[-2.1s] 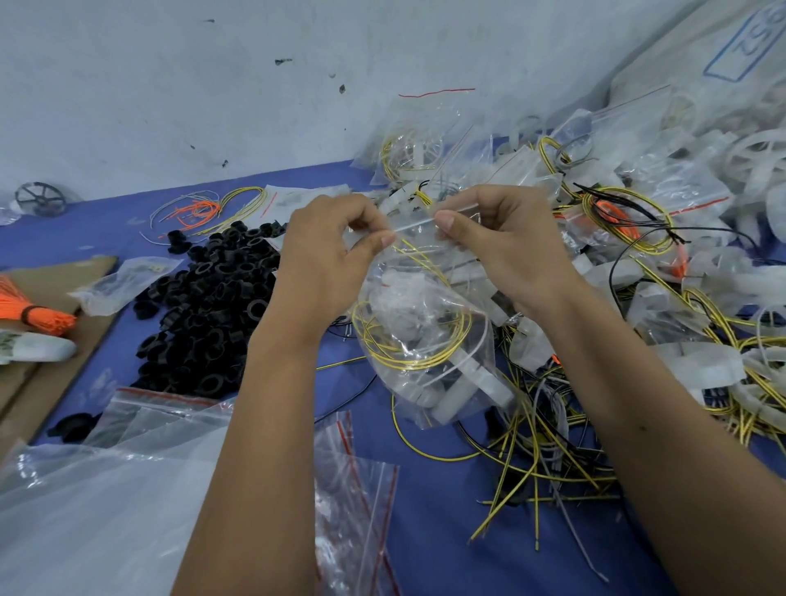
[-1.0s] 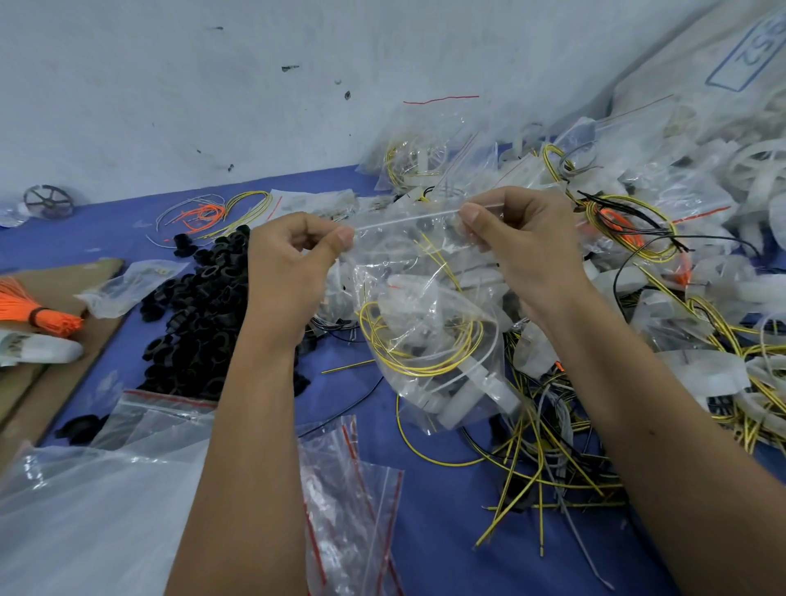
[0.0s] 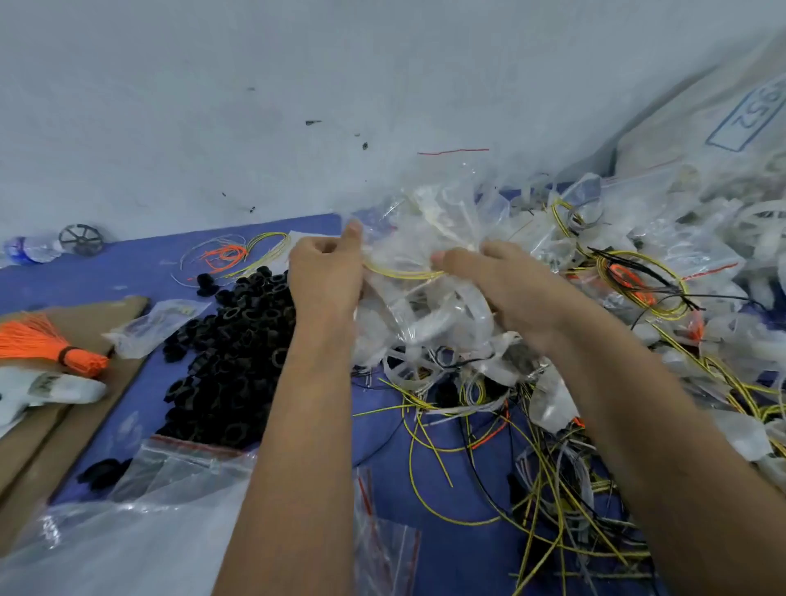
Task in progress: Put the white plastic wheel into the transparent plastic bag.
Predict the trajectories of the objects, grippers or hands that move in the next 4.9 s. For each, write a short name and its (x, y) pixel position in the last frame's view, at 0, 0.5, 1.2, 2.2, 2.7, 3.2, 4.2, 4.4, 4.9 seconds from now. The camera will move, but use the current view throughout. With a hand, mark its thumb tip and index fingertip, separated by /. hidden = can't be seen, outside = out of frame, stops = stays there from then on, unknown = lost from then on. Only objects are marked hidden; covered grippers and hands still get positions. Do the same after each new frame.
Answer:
filled clear zip bag: (424, 240) (432, 176) (445, 209) stops
clear zip bag: (351, 568) (351, 568) (351, 568) (369, 500) (386, 416) (413, 425) (437, 417) (412, 395) (406, 430)
left hand: (354, 219)/(355, 249) (439, 177)/(426, 179) (373, 250)/(393, 261) (377, 276)/(400, 292) (374, 270)/(387, 294) (437, 299)/(411, 340) (438, 332)/(438, 334) (394, 294)/(400, 299) (436, 345)/(398, 300)
right hand: (431, 255)/(445, 280) (442, 185)/(441, 182) (322, 459)/(349, 459) (393, 393)/(394, 398) (437, 325)/(427, 332) (439, 354)/(472, 364) (458, 327)/(474, 305) (480, 308)/(483, 295) (447, 334)/(446, 323)

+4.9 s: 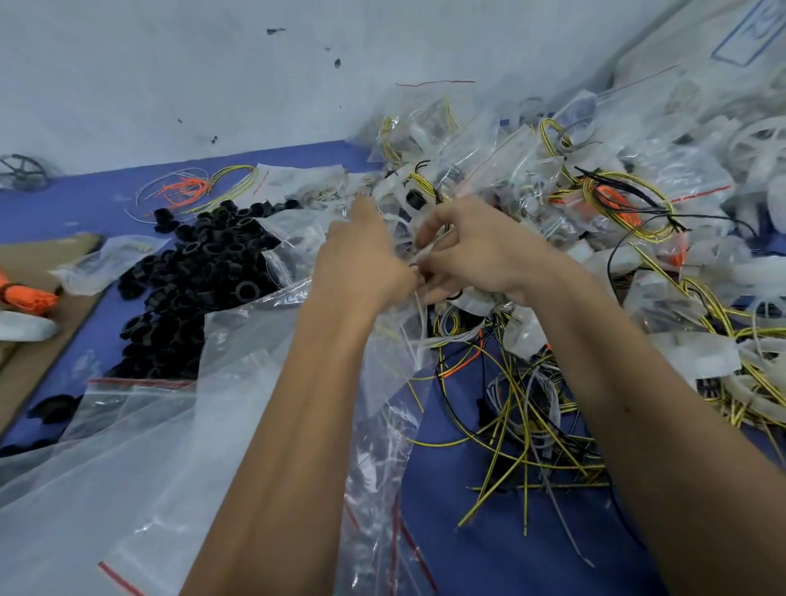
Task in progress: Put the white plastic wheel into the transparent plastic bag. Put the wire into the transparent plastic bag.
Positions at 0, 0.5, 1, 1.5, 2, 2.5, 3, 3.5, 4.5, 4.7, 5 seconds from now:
clear zip bag: (375, 356) (367, 342) (370, 346) (368, 346) (381, 354) (369, 354) (365, 355) (372, 353) (377, 321) (386, 316) (387, 312)
coiled white wire: hidden hidden hidden hidden hidden (488, 201) (489, 164) (485, 186) (461, 262) (451, 279) (431, 293)
white plastic spoked wheel: hidden hidden hidden hidden hidden (477, 235) (473, 192) (481, 265) stops
left hand: (409, 274)/(369, 226) (383, 250)/(377, 234) (400, 263)/(395, 250) (364, 262)/(359, 255) (400, 269)/(395, 269) (391, 261)/(382, 263) (382, 260)/(379, 261) (392, 257)/(389, 255) (391, 225)/(389, 221) (408, 216)/(406, 212) (408, 208)/(402, 202)
right hand: (420, 261)/(421, 250) (400, 225)/(410, 225) (404, 250)/(415, 233) (440, 233)/(449, 224) (470, 252)/(465, 225) (485, 221)/(488, 207) (487, 186)/(496, 164) (498, 149)/(504, 157) (465, 220)/(466, 223) (440, 225)/(449, 230) (431, 256)/(427, 262)

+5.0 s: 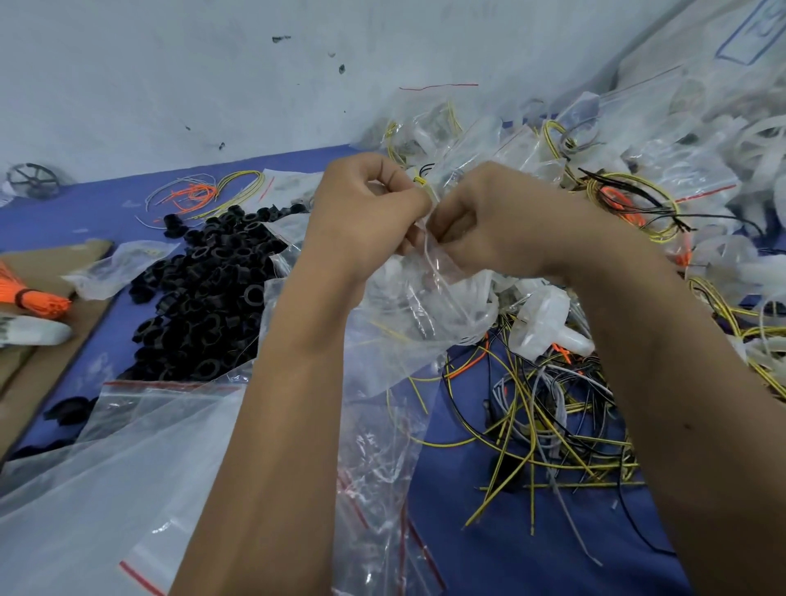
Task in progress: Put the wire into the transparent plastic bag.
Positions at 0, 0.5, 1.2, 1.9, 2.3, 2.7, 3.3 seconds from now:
clear zip bag: (393, 313) (379, 287) (394, 302) (386, 307) (378, 298) (392, 309) (405, 313)
coiled white wire: (436, 295) (380, 304) (371, 316) (367, 310) (364, 303) (371, 315) (377, 316)
bunch of yellow wires: (518, 435) (518, 435) (518, 435) (520, 432) (513, 476) (522, 439) (550, 444)
left hand: (413, 211)/(407, 206) (358, 209)/(351, 206) (391, 217)/(383, 213) (385, 215)/(376, 209) (367, 202)/(355, 197) (391, 208)/(380, 205) (406, 211)/(396, 208)
right hand: (436, 258)/(432, 264) (440, 216)/(429, 222) (500, 352)/(503, 335) (478, 370)/(466, 370) (433, 423)/(452, 418) (506, 354)/(522, 344) (512, 373)/(509, 375)

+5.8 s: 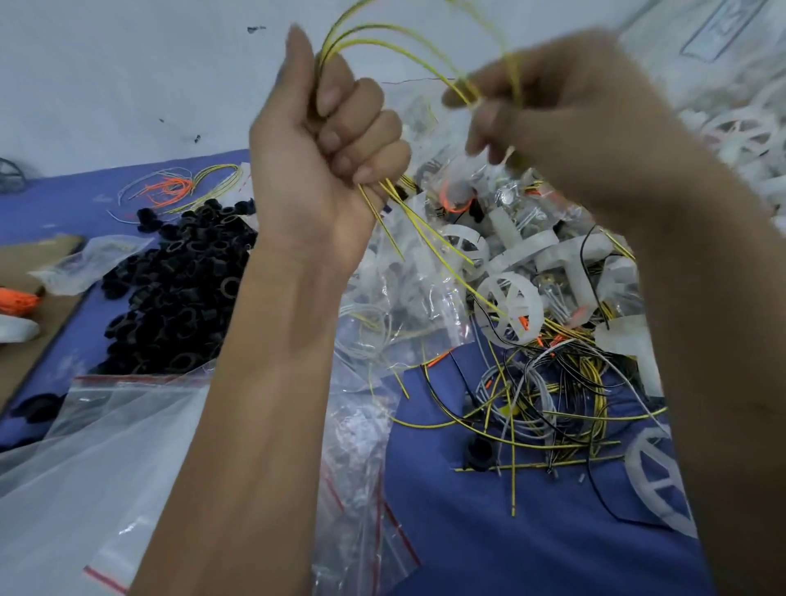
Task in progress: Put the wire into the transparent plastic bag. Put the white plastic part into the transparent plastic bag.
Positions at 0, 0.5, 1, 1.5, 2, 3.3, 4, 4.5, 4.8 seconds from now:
clear zip bag: (393, 301) (393, 301) (391, 300) (387, 305) (396, 311) (381, 300) (459, 310) (466, 305) (458, 316)
coiled white wire: (362, 332) (363, 334) (363, 337) (363, 331) (371, 328) hidden (395, 343) (401, 342) (396, 346)
bunch of yellow wires: hidden (389, 109) (484, 119) (471, 237) (424, 280) (343, 332) (432, 358) (439, 356) (426, 365)
coiled yellow wire: (605, 194) (605, 194) (605, 194) (605, 194) (605, 194) (605, 194) (576, 189) (563, 186) (519, 204)
coiled orange wire: (589, 193) (589, 193) (589, 193) (589, 193) (589, 193) (589, 193) (572, 195) (563, 196) (482, 201)
black wire bundle: (597, 180) (597, 180) (597, 180) (597, 180) (597, 180) (597, 180) (553, 190) (525, 196) (509, 200)

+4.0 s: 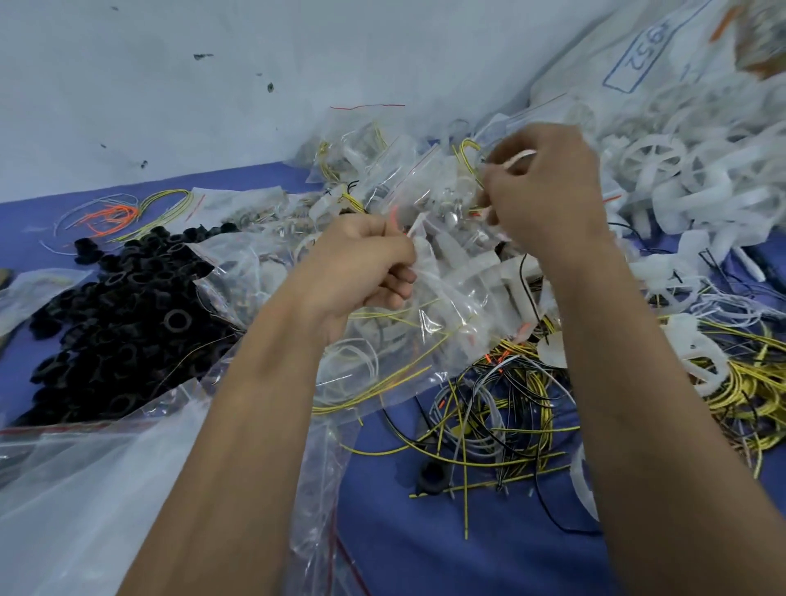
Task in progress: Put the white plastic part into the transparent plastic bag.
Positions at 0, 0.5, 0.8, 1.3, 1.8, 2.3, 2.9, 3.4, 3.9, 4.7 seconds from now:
clear zip bag: (399, 338) (407, 332) (403, 341) (393, 345) (393, 345) (393, 345) (393, 345) (393, 345) (393, 345) (425, 336)
bunch of yellow wires: (375, 387) (383, 385) (373, 393) (359, 401) (359, 401) (359, 401) (359, 401) (359, 401) (359, 401) (399, 394)
coiled yellow wire: (508, 212) (502, 209) (458, 229) (435, 194) (414, 245) (419, 243) (534, 200) (571, 187) (573, 186) hidden
coiled orange wire: (504, 219) (502, 219) (422, 228) (446, 186) (421, 241) (421, 234) (522, 213) (530, 231) (530, 230) (509, 143)
black wire bundle: (478, 217) (457, 224) (446, 227) (425, 194) (405, 253) (399, 246) (500, 223) (514, 218) (539, 220) (512, 226)
left hand: (408, 261)/(411, 259) (409, 261)/(411, 263) (391, 285)/(392, 284) (364, 185)/(370, 227) (404, 244)/(388, 231) (397, 213)/(388, 225) (482, 184)/(473, 195) (464, 207)/(476, 207) (497, 229)/(499, 216) (411, 259)/(481, 238)
right hand: (498, 175)/(483, 174) (502, 236)/(518, 216) (445, 246)/(456, 221) (462, 154)/(443, 168) (430, 203)/(411, 227) (435, 195)/(431, 221) (525, 190)/(531, 195) (581, 189)/(580, 198) (610, 183)/(618, 187) (524, 132)/(520, 149)

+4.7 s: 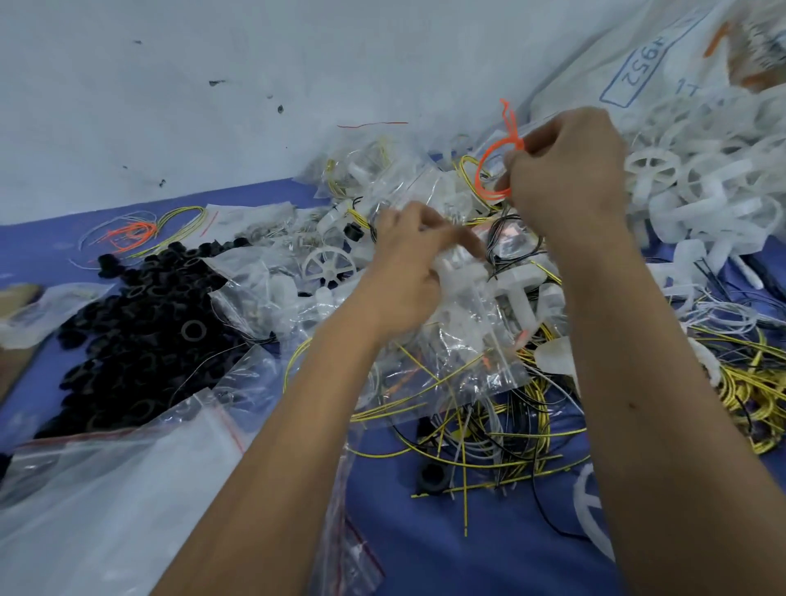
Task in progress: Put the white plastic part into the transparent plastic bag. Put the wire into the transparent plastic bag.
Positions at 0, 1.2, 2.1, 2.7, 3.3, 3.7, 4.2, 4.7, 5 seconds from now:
clear zip bag: (424, 344) (357, 330) (349, 327) (339, 338) (353, 358) (353, 358) (349, 353) (341, 355) (341, 353)
coiled white wire: hidden (325, 355) (328, 368) (318, 389) (330, 388) (330, 388) (319, 391) stops
bunch of yellow wires: (399, 399) (341, 383) (334, 391) (323, 385) (359, 391) (359, 391) (361, 393) (355, 395) (353, 396)
coiled orange wire: (497, 166) (382, 331) (327, 376) (312, 412) (319, 413) (319, 413) (311, 414) stops
white plastic wheel with stem: hidden (455, 340) (455, 340) (455, 340) (454, 329) (462, 271) (483, 206) (409, 236) (420, 244)
left hand: (411, 272)/(477, 251) (403, 238)/(402, 210) (347, 271)/(340, 267) (319, 255)/(303, 254) (370, 277)/(389, 264) (364, 287)/(413, 258) (381, 280)/(385, 273) (368, 275)/(368, 268) (362, 277)/(362, 263)
right hand: (514, 153)/(512, 168) (385, 288)/(381, 295) (381, 290)/(408, 260) (446, 276)/(456, 287) (472, 293)/(442, 278) (476, 224)/(426, 248) (496, 176)/(490, 185) (421, 215)/(423, 222) (434, 217)/(432, 221)

